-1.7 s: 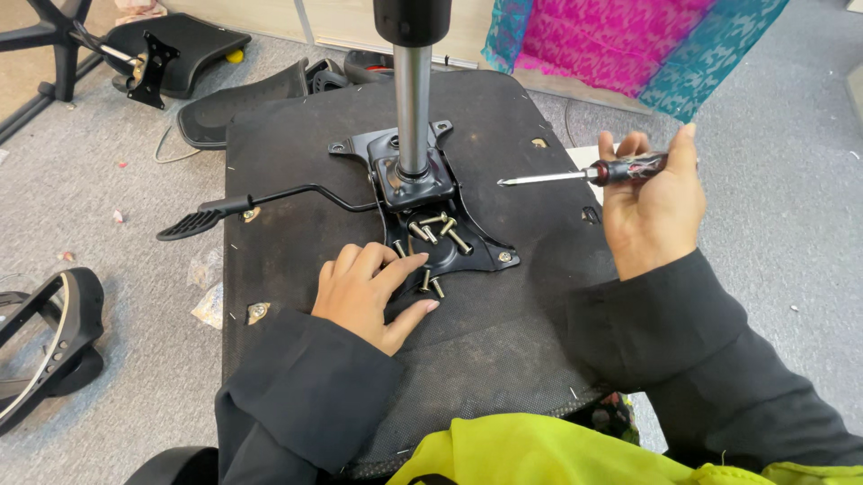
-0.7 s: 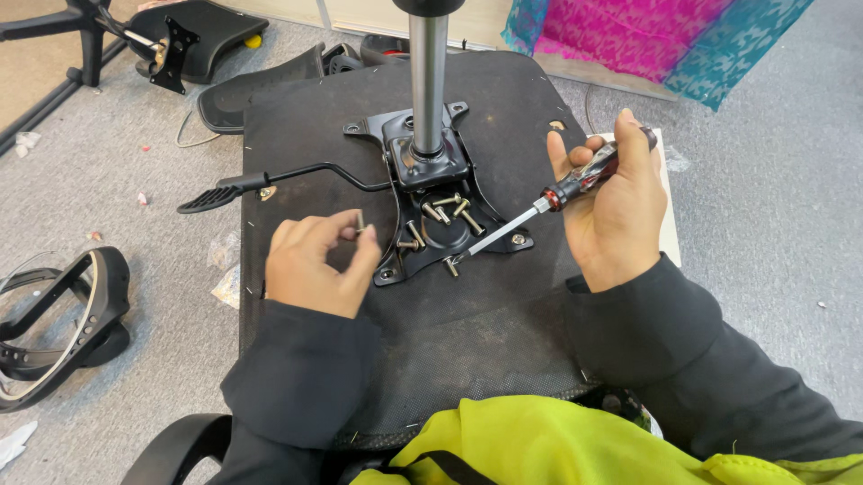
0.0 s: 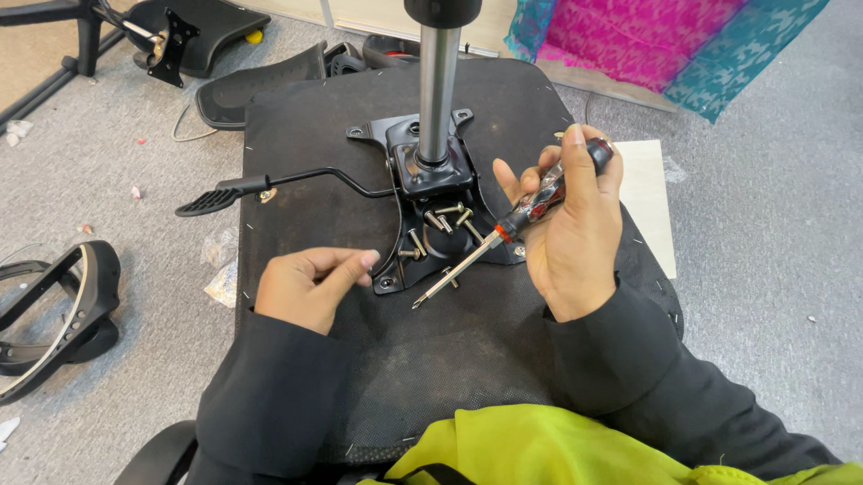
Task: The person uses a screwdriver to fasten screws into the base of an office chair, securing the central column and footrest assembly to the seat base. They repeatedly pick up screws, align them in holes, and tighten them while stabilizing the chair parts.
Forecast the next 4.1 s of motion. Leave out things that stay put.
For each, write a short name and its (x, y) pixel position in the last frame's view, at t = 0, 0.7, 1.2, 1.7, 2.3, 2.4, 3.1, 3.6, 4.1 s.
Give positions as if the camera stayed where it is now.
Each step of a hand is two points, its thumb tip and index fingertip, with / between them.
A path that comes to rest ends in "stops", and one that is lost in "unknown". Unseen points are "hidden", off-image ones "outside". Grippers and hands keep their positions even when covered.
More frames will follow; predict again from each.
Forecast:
screwdriver with black and red handle: (514, 224) (514, 223) (487, 202) (463, 179) (451, 193) (446, 196) (414, 207) (406, 210) (376, 195)
silver screw: (369, 267) (383, 285) stops
left hand: (368, 261)/(368, 260) (383, 271)/(384, 279) (390, 270)/(384, 279) (390, 274)/(381, 276) (384, 275)/(380, 276) (384, 276)/(379, 275) (389, 278)/(378, 272) (384, 289)/(384, 272) (384, 288)/(383, 272)
right hand: (583, 137)/(576, 135) (580, 136)/(575, 133) (550, 115)/(557, 97) (494, 102)/(521, 70) (466, 117)/(493, 84) (460, 120)/(487, 88) (406, 156)/(437, 116) (385, 167)/(413, 126) (349, 197)/(338, 146)

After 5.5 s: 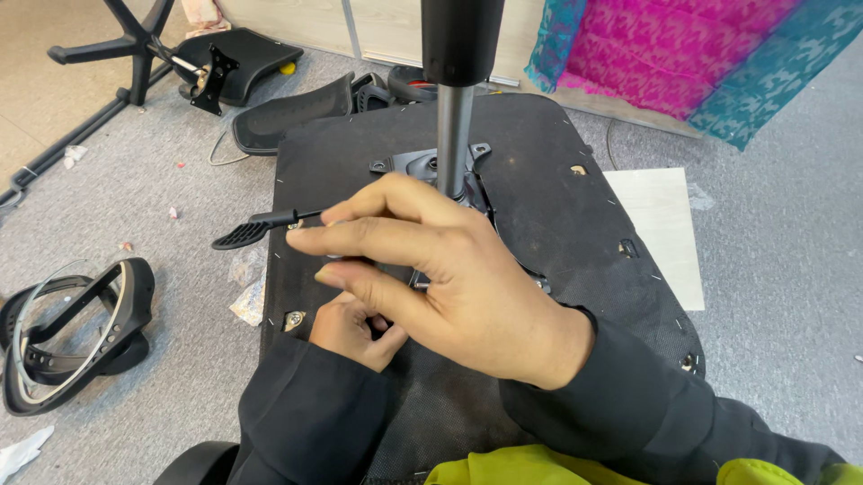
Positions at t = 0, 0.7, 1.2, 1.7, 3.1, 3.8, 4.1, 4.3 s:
screwdriver with black and red handle: (353, 263) (367, 234) (378, 256) (378, 251) stops
left hand: (407, 321)/(398, 314) (412, 319)/(405, 312) (409, 318)/(403, 313) (412, 321)/(403, 316) (386, 250)/(375, 214) (380, 252)/(377, 214) (381, 252)/(382, 220) (378, 262)/(384, 213)
right hand: (344, 278)/(305, 235) (346, 247)/(332, 196) (372, 219)/(339, 194) (376, 238)/(339, 201) (360, 209)/(330, 171) (369, 200)/(328, 164) (358, 215)/(320, 170) (363, 221)/(312, 172)

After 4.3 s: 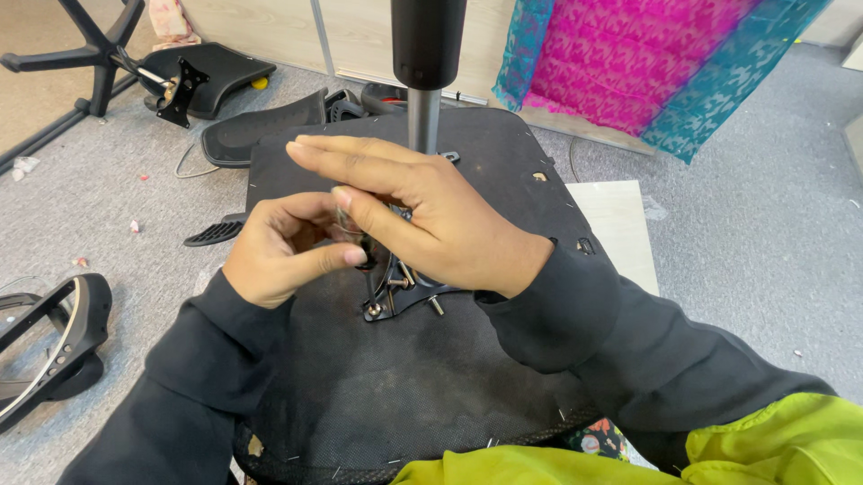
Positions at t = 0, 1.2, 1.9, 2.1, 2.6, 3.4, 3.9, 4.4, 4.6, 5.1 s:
screwdriver with black and red handle: (357, 234) (342, 264) (336, 265) (355, 252) (344, 244) (337, 270) (341, 267) (344, 257) (356, 260) (349, 267)
left hand: (356, 254)/(362, 208) (349, 285)/(352, 256) (373, 323)/(369, 301) (377, 319)/(373, 303) (375, 315)/(375, 307) (372, 318)/(372, 309) (369, 320)/(370, 309) (370, 316)/(376, 307) (380, 318)/(379, 305) (386, 321)/(374, 310)
right hand: (344, 203)/(297, 156) (325, 260)/(275, 213) (319, 292)/(269, 237) (317, 275)/(289, 213) (319, 262)/(281, 208) (309, 246)/(268, 208) (328, 239)/(284, 201) (333, 242)/(287, 190) (332, 246)/(302, 196) (343, 265)/(291, 230)

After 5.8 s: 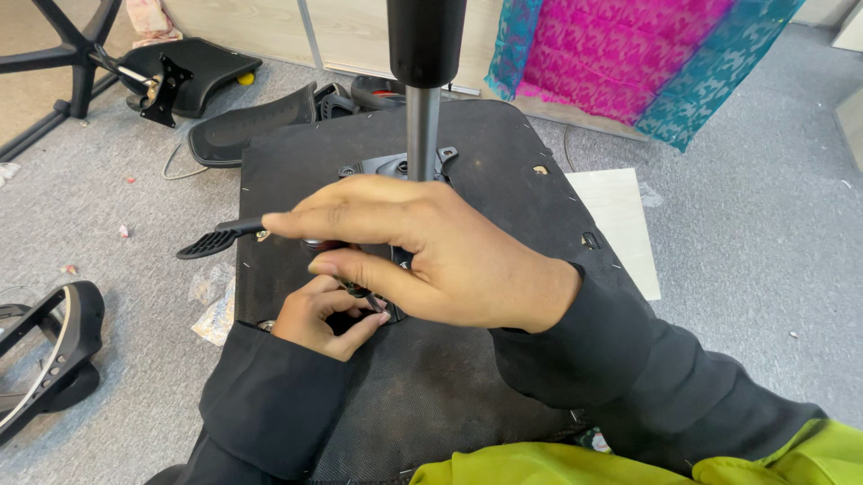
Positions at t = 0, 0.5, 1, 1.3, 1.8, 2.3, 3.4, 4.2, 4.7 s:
screwdriver with black and red handle: (343, 269) (345, 261) (364, 250) (364, 240) (413, 198) (415, 204) (436, 194) (404, 241) (391, 250)
left hand: (380, 321)/(375, 306) (336, 318)/(350, 270) (347, 324)/(368, 304) (360, 323)/(371, 306) (379, 317)/(378, 304) (383, 314)/(380, 303) (380, 319)/(378, 295) (374, 327)/(360, 267) (368, 324)/(359, 263)
right hand: (329, 270)/(281, 233) (330, 283)/(284, 199) (336, 260)/(308, 196) (354, 233)/(335, 137) (426, 169)/(443, 85) (426, 176)/(445, 99) (457, 170)/(480, 92) (403, 241)/(392, 171) (382, 257)/(363, 195)

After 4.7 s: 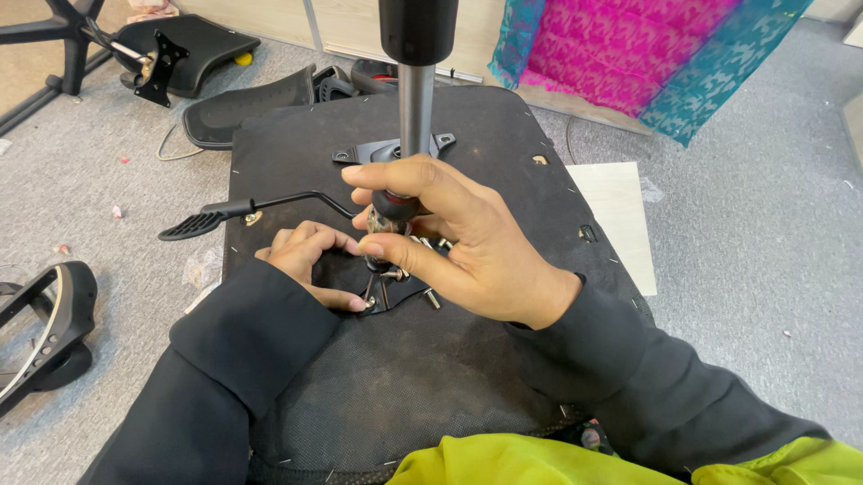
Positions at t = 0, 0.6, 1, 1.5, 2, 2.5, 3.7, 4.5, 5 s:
screwdriver with black and red handle: (382, 240) (362, 246) (358, 237) (359, 239) (330, 264) (346, 260) (336, 251) (354, 242) (360, 246)
left hand: (360, 315)/(353, 252) (357, 313)/(350, 245) (359, 309)/(342, 256) (358, 311)/(346, 254) (355, 312)/(353, 249) (360, 314)/(367, 259) (357, 292)/(369, 272) (364, 280)/(368, 255) (367, 290)/(367, 275)
right hand: (372, 247)/(353, 180) (336, 264)/(305, 202) (329, 240)/(300, 176) (332, 248)/(306, 178) (300, 290)/(252, 210) (317, 240)/(263, 175) (318, 225)/(266, 188) (342, 214)/(297, 160) (346, 186)/(300, 148)

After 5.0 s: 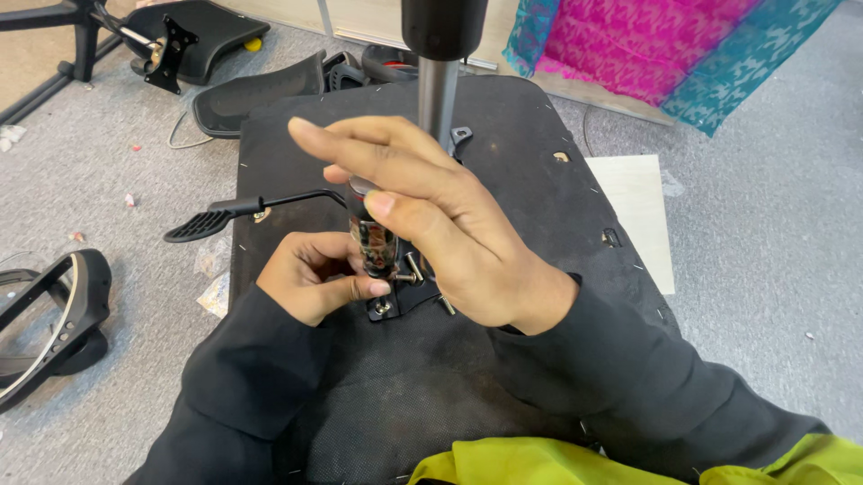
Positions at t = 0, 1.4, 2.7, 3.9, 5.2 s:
screwdriver with black and red handle: (375, 248) (371, 261) (375, 273) (364, 265) (555, 162)
left hand: (380, 289)/(380, 274) (386, 311)/(374, 302) (380, 313)/(376, 302) (380, 314)/(378, 292) (411, 296)/(394, 282)
right hand: (365, 190)/(315, 148) (357, 230)/(310, 173) (366, 261)/(328, 199) (332, 281)/(310, 218) (590, 122)/(653, 62)

